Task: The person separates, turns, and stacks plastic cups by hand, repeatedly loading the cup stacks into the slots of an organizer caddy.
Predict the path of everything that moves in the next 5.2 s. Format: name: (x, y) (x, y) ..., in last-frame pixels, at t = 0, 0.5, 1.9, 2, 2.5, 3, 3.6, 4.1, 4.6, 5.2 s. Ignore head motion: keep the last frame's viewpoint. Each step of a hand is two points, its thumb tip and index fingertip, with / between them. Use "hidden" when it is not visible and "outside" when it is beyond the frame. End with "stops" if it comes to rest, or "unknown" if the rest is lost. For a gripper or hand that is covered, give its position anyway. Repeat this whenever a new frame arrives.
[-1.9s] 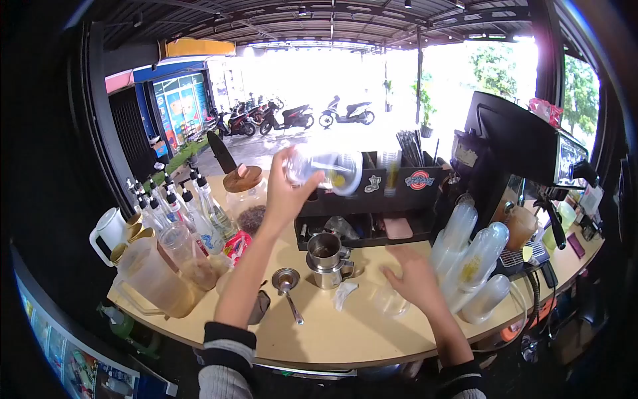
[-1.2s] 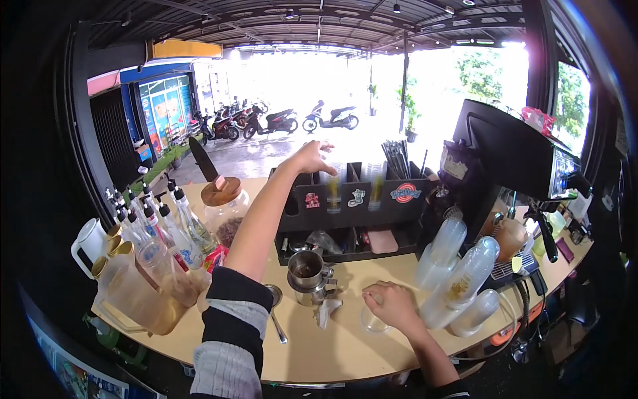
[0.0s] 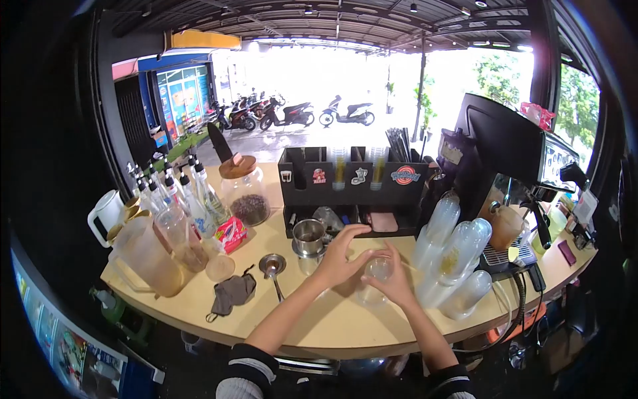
clear plastic cup with yellow print: (376, 279) (381, 281) (366, 282) (367, 282) (368, 270) (357, 230) (381, 137) (377, 152) (378, 164) (382, 166)
left hand: (370, 253)/(368, 229) (364, 288)/(353, 265) (359, 287)/(350, 268) (360, 287)/(351, 268) (370, 281)/(348, 257) (364, 251)/(360, 214) (330, 186)/(326, 154) (329, 189)/(327, 154) (330, 189)/(328, 156) (415, 285)/(416, 252)
right hand: (364, 281)/(383, 244) (373, 294)/(384, 269) (393, 280)/(382, 278) (392, 279)/(382, 278) (392, 278)/(384, 271) (359, 250)/(371, 219) (373, 125)/(380, 107) (369, 140)/(374, 125) (369, 153)/(375, 138) (453, 243)/(457, 225)

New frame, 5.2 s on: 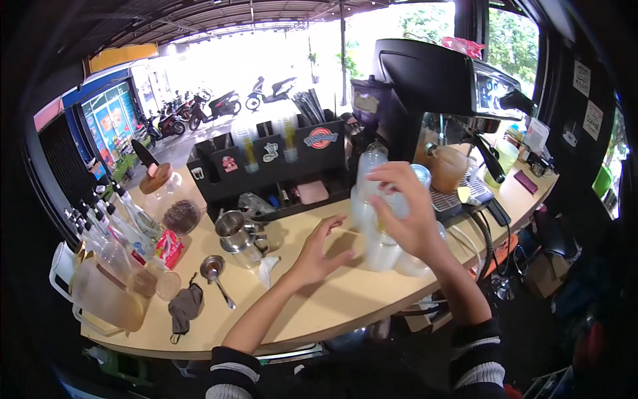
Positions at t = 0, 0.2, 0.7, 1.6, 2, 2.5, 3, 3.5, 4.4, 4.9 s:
clear plastic cup with yellow print: hidden (397, 204) (393, 204) (414, 172) (389, 208) (350, 228) (368, 210) (357, 208) (237, 104) (245, 135)
clear plastic cup with yellow print: hidden hidden hidden hidden (380, 215) (345, 234) (329, 250) (309, 248) (193, 201) (193, 194)
left hand: (353, 254)/(344, 218) (384, 255)/(359, 212) (401, 246)/(376, 207) (400, 247)/(374, 208) (357, 268)/(344, 200) (343, 279)/(324, 225) (317, 274)/(302, 234) (279, 266)/(288, 239) (166, 224)/(179, 206) (164, 213)/(179, 199)
right hand: (374, 201)/(373, 178) (427, 219)/(434, 202) (387, 225)/(410, 183) (400, 180)/(423, 133) (405, 206)/(405, 157) (360, 212)/(363, 175) (381, 196)/(382, 172) (373, 201)/(387, 174) (239, 104)/(236, 74) (242, 131)/(241, 112)

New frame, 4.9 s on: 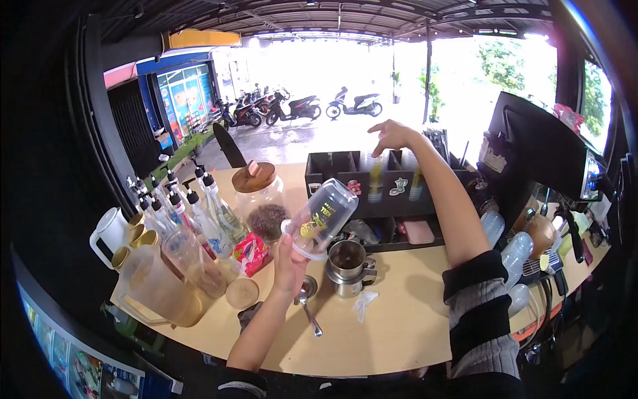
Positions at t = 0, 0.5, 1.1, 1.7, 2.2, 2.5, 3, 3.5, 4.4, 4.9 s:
clear plastic cup with yellow print: (321, 218) (333, 227) (368, 249) (389, 145) (377, 157) (375, 161) (376, 170) stops
plain clear plastic cup: hidden hidden (360, 258) (318, 241) (318, 229) (317, 228) (320, 219) (324, 135) (337, 187) hidden
left hand: (284, 233)/(297, 217) (306, 253)/(301, 224) (355, 290)/(326, 241) (296, 266)/(298, 245) (293, 254)/(298, 232) (293, 253)/(299, 232) (302, 246)/(300, 225) (301, 236)/(283, 214) (274, 269)/(256, 250) (392, 290)/(386, 260)
right hand: (375, 158)/(371, 135) (349, 182)/(356, 174) (383, 229)/(382, 210) (392, 141)/(400, 109) (363, 138)/(369, 116) (361, 154)/(368, 135) (339, 149)/(354, 145) (318, 133)/(325, 104) (332, 194)/(332, 172) (371, 257)/(367, 232)

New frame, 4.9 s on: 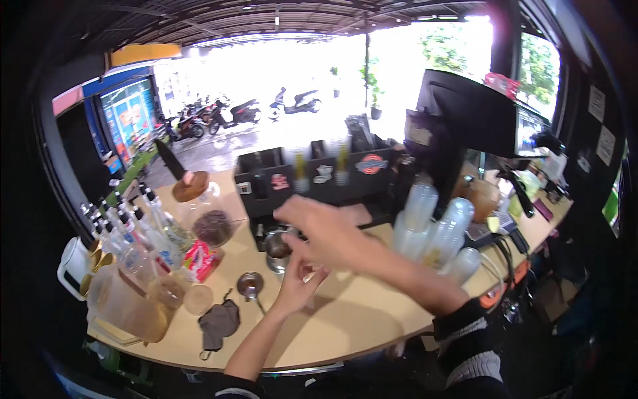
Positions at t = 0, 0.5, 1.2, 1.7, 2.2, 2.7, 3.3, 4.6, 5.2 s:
clear plastic cup with yellow print: hidden (432, 244) (422, 248) (421, 249) (426, 242) (419, 246) (346, 277) (322, 220) (339, 119)
left hand: (325, 270)/(315, 243) (436, 283)/(415, 244) (423, 288)/(415, 248) (426, 287)/(414, 251) (424, 287)/(413, 251) (417, 280)/(369, 226) (326, 281)/(314, 264) (317, 222)/(279, 203) (344, 117)/(325, 92)
right hand: (290, 239)/(282, 216) (442, 282)/(466, 254) (416, 284)/(438, 245) (412, 284)/(433, 249) (414, 278)/(437, 245) (438, 269)/(457, 228) (385, 302)/(387, 268) (364, 279)/(358, 264) (338, 288)/(333, 274)

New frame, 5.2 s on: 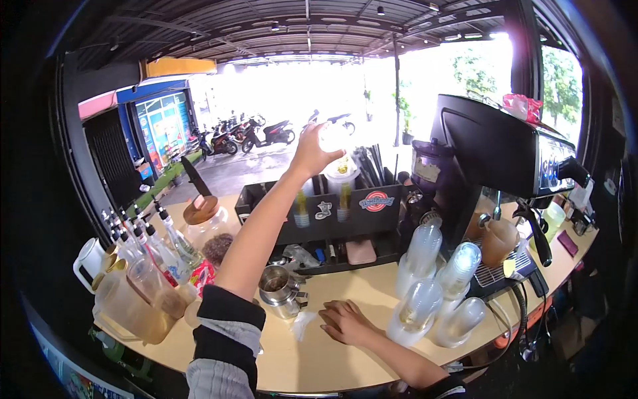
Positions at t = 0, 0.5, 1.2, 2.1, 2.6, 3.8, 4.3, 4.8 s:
clear plastic cup with yellow print: (337, 155) (331, 142) (341, 175) (343, 186) stops
clear plastic cup with yellow print: (419, 304) (419, 304) (419, 304) (419, 304) (418, 303) (316, 328) (310, 331) (330, 332)
left hand: (343, 153)/(325, 125) (339, 136)/(318, 112) (349, 173)/(335, 149) (380, 310)/(374, 274) (420, 339)/(406, 302) (307, 348)/(280, 289) (288, 332)/(289, 312) (320, 351)/(306, 314)

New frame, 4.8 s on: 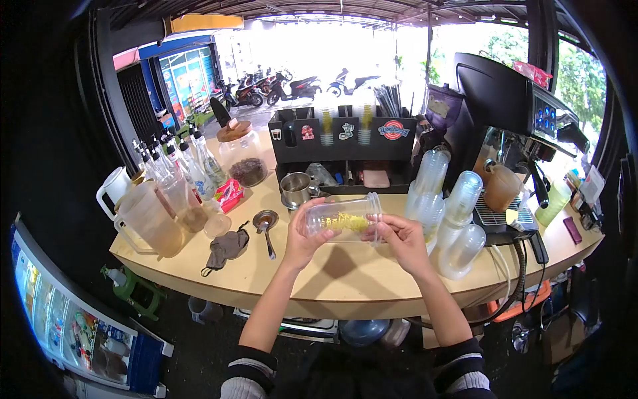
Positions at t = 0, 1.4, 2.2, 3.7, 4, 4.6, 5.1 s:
clear plastic cup with yellow print: (343, 218) (324, 96) (325, 113) stops
clear plastic cup with yellow print: (428, 217) (428, 217) (428, 217) (422, 221) (420, 222) (419, 192) (382, 205)
left hand: (332, 231)/(324, 200) (329, 90)/(316, 70) (330, 108)/(314, 83) (418, 256)/(409, 224) (417, 256)/(409, 226) (417, 262)/(408, 227) (367, 216)/(337, 153)
right hand: (377, 226)/(366, 217) (337, 230)/(339, 211) (342, 225)/(343, 216) (403, 250)/(433, 221) (402, 250)/(432, 224) (413, 229)/(445, 195) (399, 247)/(411, 187)

